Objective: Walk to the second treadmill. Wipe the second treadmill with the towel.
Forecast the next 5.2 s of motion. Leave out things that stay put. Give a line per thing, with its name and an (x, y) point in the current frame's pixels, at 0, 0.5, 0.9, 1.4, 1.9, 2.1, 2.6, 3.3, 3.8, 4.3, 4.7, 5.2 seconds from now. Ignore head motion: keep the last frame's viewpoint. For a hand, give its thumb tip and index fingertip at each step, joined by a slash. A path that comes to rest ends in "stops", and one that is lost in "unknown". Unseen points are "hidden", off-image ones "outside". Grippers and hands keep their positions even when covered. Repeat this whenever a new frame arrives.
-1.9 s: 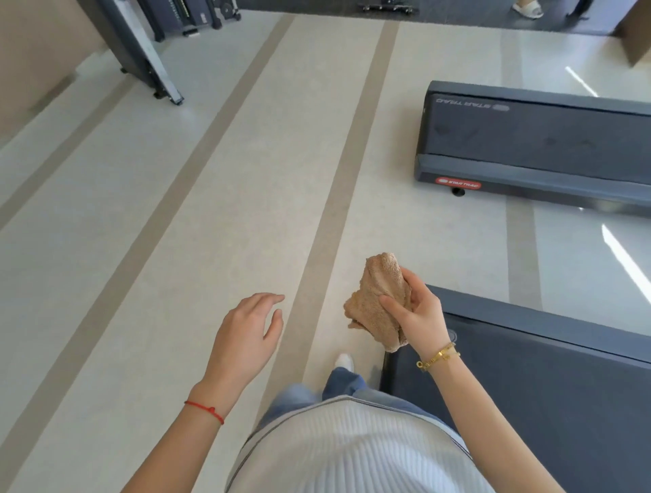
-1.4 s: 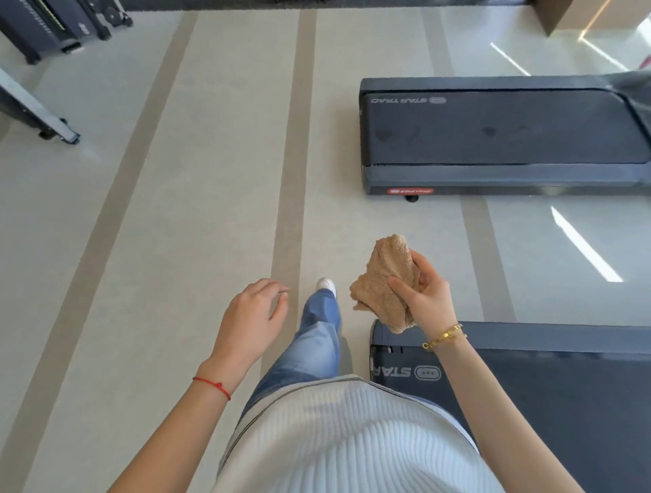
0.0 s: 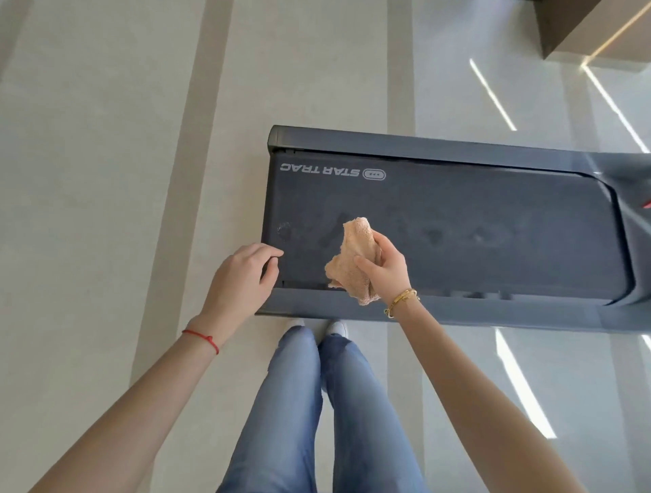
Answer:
beige towel: (354, 260) (338, 222) (344, 237) (346, 238) (334, 232) (327, 229) (288, 221) (276, 212) (301, 182) (286, 164) (320, 158) (319, 178)
left hand: (268, 261)/(277, 256) (293, 232)/(297, 229) (298, 243)/(300, 239) (303, 251)/(305, 244) (293, 252)/(293, 242) (285, 250)/(280, 238) (277, 250)/(266, 237) (276, 251)/(264, 238) (284, 227)/(278, 214) (289, 218)/(282, 204) stops
right hand: (357, 258)/(360, 231) (341, 220)/(345, 207) (348, 234)/(359, 221) (333, 250)/(336, 232) (330, 240)/(329, 227) (324, 239)/(323, 224) (289, 231)/(284, 217) (275, 221)/(271, 208) (298, 189)/(298, 176) (283, 170)/(283, 157) (316, 165)/(315, 152) (319, 184)/(313, 175)

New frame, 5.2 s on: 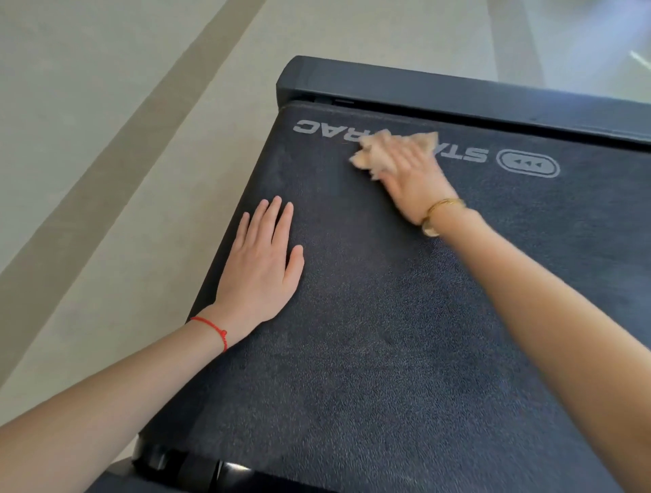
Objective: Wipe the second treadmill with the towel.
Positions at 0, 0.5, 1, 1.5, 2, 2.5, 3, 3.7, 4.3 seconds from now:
beige towel: (392, 152) (378, 232) (335, 352) (336, 331) (249, 263) (234, 266) (236, 234) (308, 419) (392, 415)
left hand: (297, 244)/(284, 205) (297, 245)/(286, 206) (278, 285)/(280, 244) (246, 345)/(251, 293) (187, 409)/(176, 349) (192, 404)/(175, 348) (192, 409)/(179, 348) (266, 318)/(267, 274) (354, 285)/(355, 242)
right hand: (389, 169)/(375, 144) (382, 258)/(376, 220) (340, 396)/(326, 340) (333, 369)/(327, 313) (244, 293)/(242, 250) (242, 295)/(222, 258) (233, 255)/(222, 235) (308, 476)/(292, 411) (390, 475)/(383, 404)

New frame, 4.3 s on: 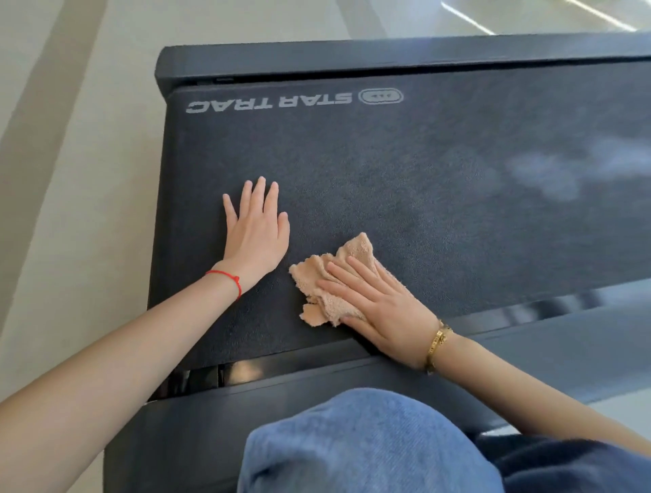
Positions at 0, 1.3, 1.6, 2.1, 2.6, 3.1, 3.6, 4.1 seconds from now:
beige towel: (333, 281) (301, 113) (337, 83) (400, 106) (423, 154) (436, 207) (422, 232) (463, 207)
left hand: (281, 213)/(271, 182) (297, 186)/(282, 161) (296, 184)/(282, 159) (295, 186)/(284, 158) (302, 190)/(289, 163) (349, 199)/(338, 169) stops
right hand: (342, 315)/(325, 278) (305, 127)/(293, 108) (327, 92)/(328, 72) (392, 118)/(391, 99) (423, 172)/(411, 156) (441, 230)/(422, 204) (421, 252)/(402, 229) (456, 223)/(446, 201)

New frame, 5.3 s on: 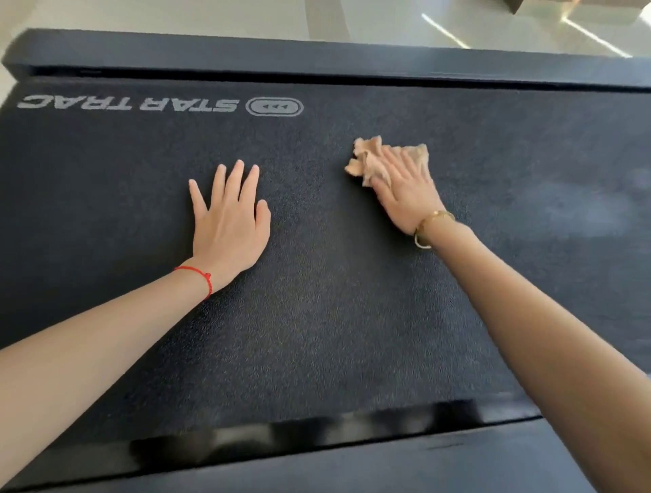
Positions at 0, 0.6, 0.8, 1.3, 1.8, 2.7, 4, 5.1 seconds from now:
beige towel: (384, 162) (351, 91) (269, 103) (362, 117) (400, 151) (371, 294) (450, 256) (421, 97)
left hand: (259, 202)/(251, 167) (262, 200)/(251, 168) (262, 201)/(251, 170) (262, 201)/(253, 168) (259, 201)/(253, 166) (286, 246)/(280, 207) (359, 204)/(354, 170) (362, 197)/(352, 167)
right hand: (378, 177)/(381, 152) (340, 97)/(342, 80) (264, 115)/(255, 110) (354, 127)/(351, 106) (393, 168)/(392, 142) (369, 329)/(353, 285) (441, 281)/(432, 246) (414, 109)/(410, 91)

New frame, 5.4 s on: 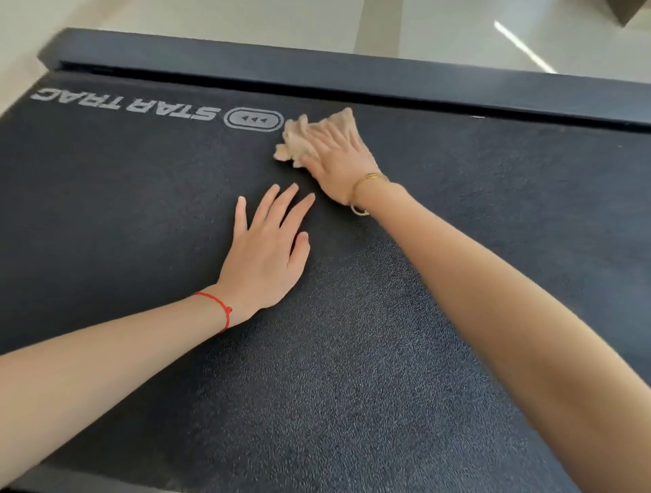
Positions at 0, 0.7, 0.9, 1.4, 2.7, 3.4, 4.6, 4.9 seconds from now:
beige towel: (317, 137) (399, 220) (508, 184) (389, 369) (457, 377) (580, 327) (610, 224) (555, 249)
left hand: (301, 232)/(307, 195) (301, 232)/(309, 194) (299, 231)/(309, 195) (301, 232)/(308, 197) (394, 279)/(404, 236) (440, 272)/(442, 233) (439, 248)/(441, 211) (447, 236)/(445, 199)
right hand: (307, 155)/(307, 127) (392, 244)/(383, 209) (489, 196)/(495, 168) (384, 417)/(372, 356) (446, 422)/(451, 357) (567, 358)/(566, 306) (604, 237)/(603, 203) (552, 271)/(538, 233)

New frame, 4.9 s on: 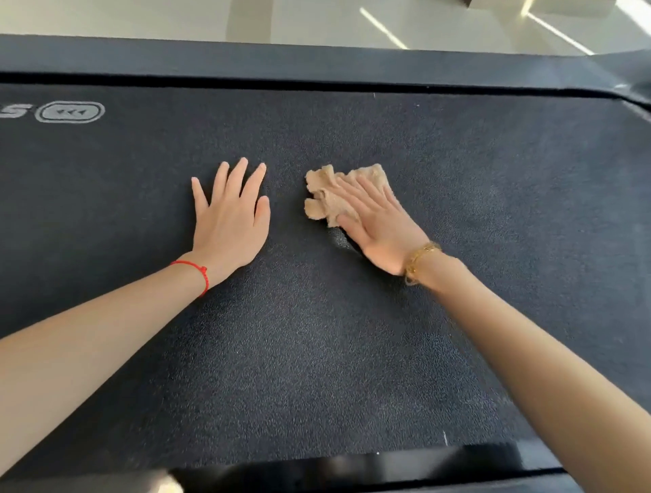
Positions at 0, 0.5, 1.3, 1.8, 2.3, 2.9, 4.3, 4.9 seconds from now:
beige towel: (344, 194) (322, 101) (347, 165) (341, 296) (349, 350) (412, 346) (456, 216) (467, 118)
left hand: (261, 198)/(259, 165) (262, 198)/(259, 166) (260, 199)/(258, 166) (263, 201)/(263, 171) (290, 255)/(292, 215) (338, 260)/(342, 220) (377, 229)/(378, 194) (383, 227)/(375, 194)
right hand: (341, 213)/(333, 183) (308, 111)/(309, 92) (351, 187)/(344, 160) (341, 331)/(329, 285) (339, 394)/(338, 331) (393, 384)/(395, 325) (454, 241)/(436, 208) (454, 125)/(453, 108)

